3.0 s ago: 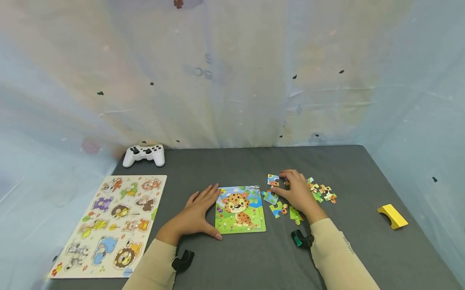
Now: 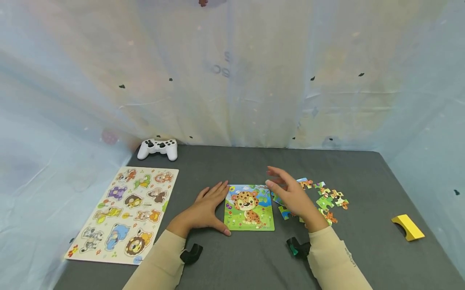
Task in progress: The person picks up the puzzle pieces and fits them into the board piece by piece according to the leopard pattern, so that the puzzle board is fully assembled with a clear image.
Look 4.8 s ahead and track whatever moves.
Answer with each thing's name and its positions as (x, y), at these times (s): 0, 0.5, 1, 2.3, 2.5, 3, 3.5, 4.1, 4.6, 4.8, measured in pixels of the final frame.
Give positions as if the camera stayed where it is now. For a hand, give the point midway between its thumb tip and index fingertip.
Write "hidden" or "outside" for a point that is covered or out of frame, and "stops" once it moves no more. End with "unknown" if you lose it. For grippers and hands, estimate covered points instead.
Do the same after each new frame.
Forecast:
sky and leopard forehead puzzle piece: (305, 183) (305, 183) (305, 183) (305, 182) (301, 179) (285, 175) (265, 180) (247, 192) stops
right hand: (265, 176) (304, 160) (323, 158) (305, 178) (303, 175) (289, 173) (269, 179) (250, 192) (246, 197) (242, 205)

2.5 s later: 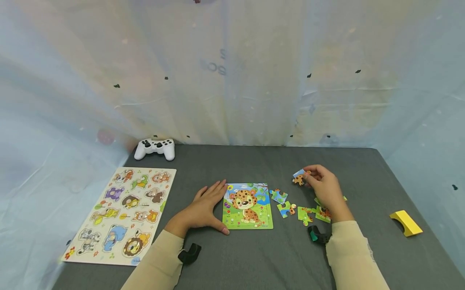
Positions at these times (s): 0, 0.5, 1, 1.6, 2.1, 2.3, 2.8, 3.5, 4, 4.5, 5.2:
sky and leopard forehead puzzle piece: (299, 177) (283, 173) (263, 178) (246, 191) stops
right hand: (302, 172) (287, 171) (267, 178) (249, 191) (244, 196) (240, 204) (238, 206) (236, 209) (234, 207) (233, 202) (274, 172)

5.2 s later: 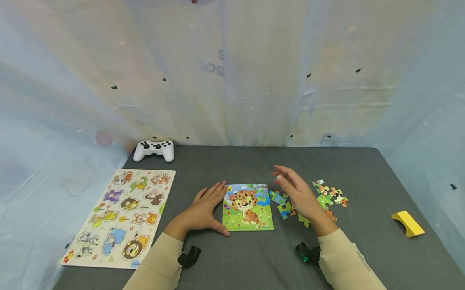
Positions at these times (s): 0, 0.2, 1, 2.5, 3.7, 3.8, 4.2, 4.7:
blue corner puzzle piece with green leaves: (279, 197) (279, 197) (279, 197) (273, 190) (259, 190) stops
right hand: (274, 173) (291, 169) (285, 189) (273, 186) (255, 194) (253, 200) (254, 205) (254, 205)

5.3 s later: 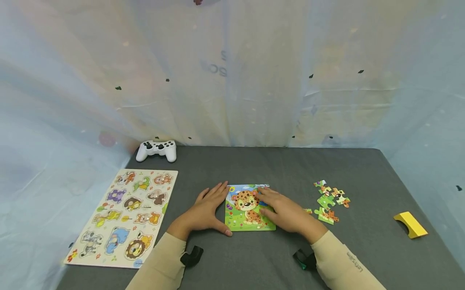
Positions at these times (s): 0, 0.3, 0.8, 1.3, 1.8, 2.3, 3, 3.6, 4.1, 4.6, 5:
green puzzle piece with blue pond: (287, 213) (287, 213) (287, 213) (287, 213) (289, 214) (292, 203) (284, 203) (269, 205) (253, 208) (244, 206) (244, 205)
right hand: (255, 203) (267, 191) (295, 189) (291, 202) (287, 214) (292, 205) (285, 202) (271, 205) (255, 207) (245, 205) (245, 203)

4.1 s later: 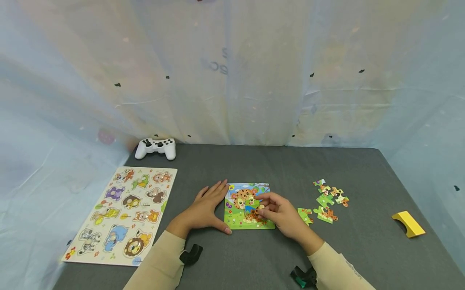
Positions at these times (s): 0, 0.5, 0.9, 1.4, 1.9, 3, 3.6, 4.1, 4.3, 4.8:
green puzzle piece with blue pond: (253, 206) (244, 205) (243, 204) (250, 199) (257, 199) (264, 201) (263, 203) (263, 203) (263, 202) (266, 200)
right hand: (254, 206) (244, 204) (244, 202) (252, 199) (257, 192) (263, 194) (258, 200) (257, 204) (250, 219) (248, 221)

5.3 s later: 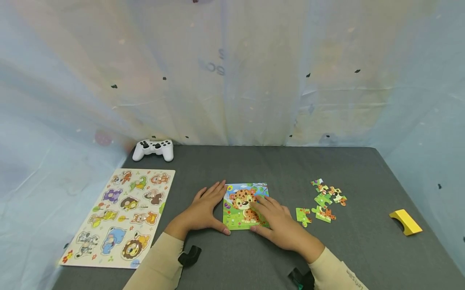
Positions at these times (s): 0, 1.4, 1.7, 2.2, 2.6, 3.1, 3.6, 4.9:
green puzzle piece with flowers and leopard cheek: (320, 185) (320, 185) (319, 184) (323, 178) (308, 180) (284, 185) (256, 200) (231, 204)
right hand: (247, 216) (325, 174) (317, 183) (322, 177) (309, 179) (287, 186) (259, 201) (228, 219)

